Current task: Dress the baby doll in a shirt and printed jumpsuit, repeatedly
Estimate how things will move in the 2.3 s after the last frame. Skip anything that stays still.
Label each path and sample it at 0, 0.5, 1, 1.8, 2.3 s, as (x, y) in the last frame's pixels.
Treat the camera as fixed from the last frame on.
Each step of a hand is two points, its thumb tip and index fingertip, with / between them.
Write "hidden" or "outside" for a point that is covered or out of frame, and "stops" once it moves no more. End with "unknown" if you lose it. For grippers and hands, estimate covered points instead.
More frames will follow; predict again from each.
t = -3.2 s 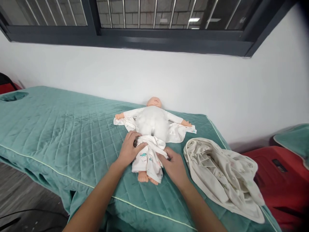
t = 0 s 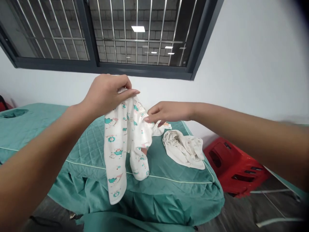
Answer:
baby doll: (140, 124) (140, 124) (140, 124) (106, 117) (99, 117)
white baby pants with teal print: (127, 135) (115, 130) (117, 145) stops
left hand: (135, 91)/(127, 93) (120, 101)/(116, 106) (135, 123)/(138, 128) (100, 116)/(103, 120) (88, 118)/(86, 120)
right hand: (146, 124)/(155, 121) (123, 119)/(130, 122) (144, 113)/(150, 110) (113, 107)/(121, 108) (123, 110)/(127, 116)

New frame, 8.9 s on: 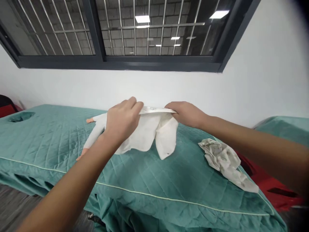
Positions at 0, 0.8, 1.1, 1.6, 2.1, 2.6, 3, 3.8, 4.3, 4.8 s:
baby doll: (99, 126) (99, 126) (99, 126) (99, 126) (99, 126) (99, 126) (101, 107) (161, 130) (161, 133) (161, 139)
cream patterned baby shirt: (151, 130) (158, 142) (158, 145) (157, 141) (152, 142) (152, 142) (152, 142) (152, 142) (152, 142) (143, 146)
left hand: (135, 111)/(140, 109) (138, 122)/(136, 119) (151, 135)/(150, 134) (149, 128)/(146, 122) (143, 133)/(143, 128) (98, 120)/(96, 122) (101, 114)/(106, 119) (157, 129)/(155, 130) (139, 126)/(138, 125) (138, 129)/(136, 128)
right hand: (173, 113)/(165, 113) (180, 127)/(181, 124) (166, 136)/(166, 134) (163, 130)/(168, 124) (159, 132)/(156, 127) (120, 108)/(131, 106) (116, 104)/(126, 104) (164, 114)/(171, 111) (158, 111)/(162, 106) (140, 126)/(141, 123)

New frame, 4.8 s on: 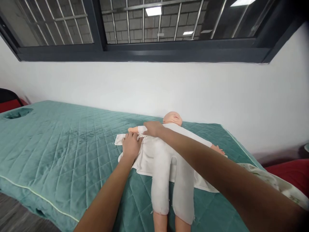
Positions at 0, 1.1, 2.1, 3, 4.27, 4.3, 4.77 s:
baby doll: (170, 153) (181, 158) (184, 155) (184, 152) (184, 152) (184, 152) (175, 148)
cream patterned baby shirt: (146, 158) (150, 157) (155, 159) (148, 150) (157, 149) (159, 152) (151, 142)
left hand: (141, 136)/(139, 135) (132, 133)/(133, 136) (149, 133)/(149, 134) (163, 125)/(162, 125) (169, 151)/(167, 156) (166, 145)/(166, 149) (195, 136)/(193, 137)
right hand: (144, 133)/(145, 128) (147, 139)/(151, 136) (154, 136)/(152, 132) (188, 137)/(188, 139) (183, 141)/(181, 139) (183, 141)/(181, 139) (189, 142)/(185, 142)

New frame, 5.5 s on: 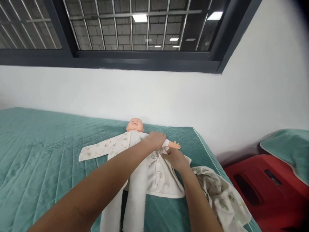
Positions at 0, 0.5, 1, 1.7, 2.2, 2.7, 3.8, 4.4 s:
baby doll: (135, 155) (131, 158) (129, 157) (129, 155) (128, 154) hidden (128, 160) (128, 160)
cream patterned baby shirt: (159, 173) (161, 165) (163, 158) (153, 169) (153, 169) (145, 164) (126, 159) (121, 159)
left hand: (159, 145)/(163, 140) (159, 148)/(160, 142) (152, 145)/(155, 143) (156, 148)/(157, 144) (161, 152)/(162, 150) unknown

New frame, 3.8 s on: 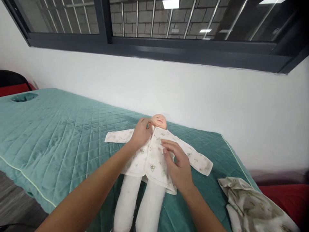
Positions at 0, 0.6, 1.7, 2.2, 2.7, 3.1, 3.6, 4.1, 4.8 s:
baby doll: (152, 156) (152, 156) (152, 156) (157, 144) stops
cream patterned baby shirt: (154, 155) (148, 154) (148, 154) (157, 142) (157, 144) (156, 143) stops
left hand: (149, 127)/(153, 124) (125, 174)/(128, 165) (119, 157)/(123, 152) (143, 126)/(149, 126) (115, 123)/(119, 121) (111, 125)/(111, 123) (122, 142)/(125, 137) (133, 162)/(137, 156) (140, 159)/(143, 154)
right hand: (164, 150)/(159, 145) (160, 192)/(164, 168) (185, 171)/(177, 166) (176, 138)/(172, 135) (184, 139)/(180, 135) (199, 144)/(197, 140) (199, 154)/(216, 148) (174, 174)/(171, 165) (168, 172)/(164, 163)

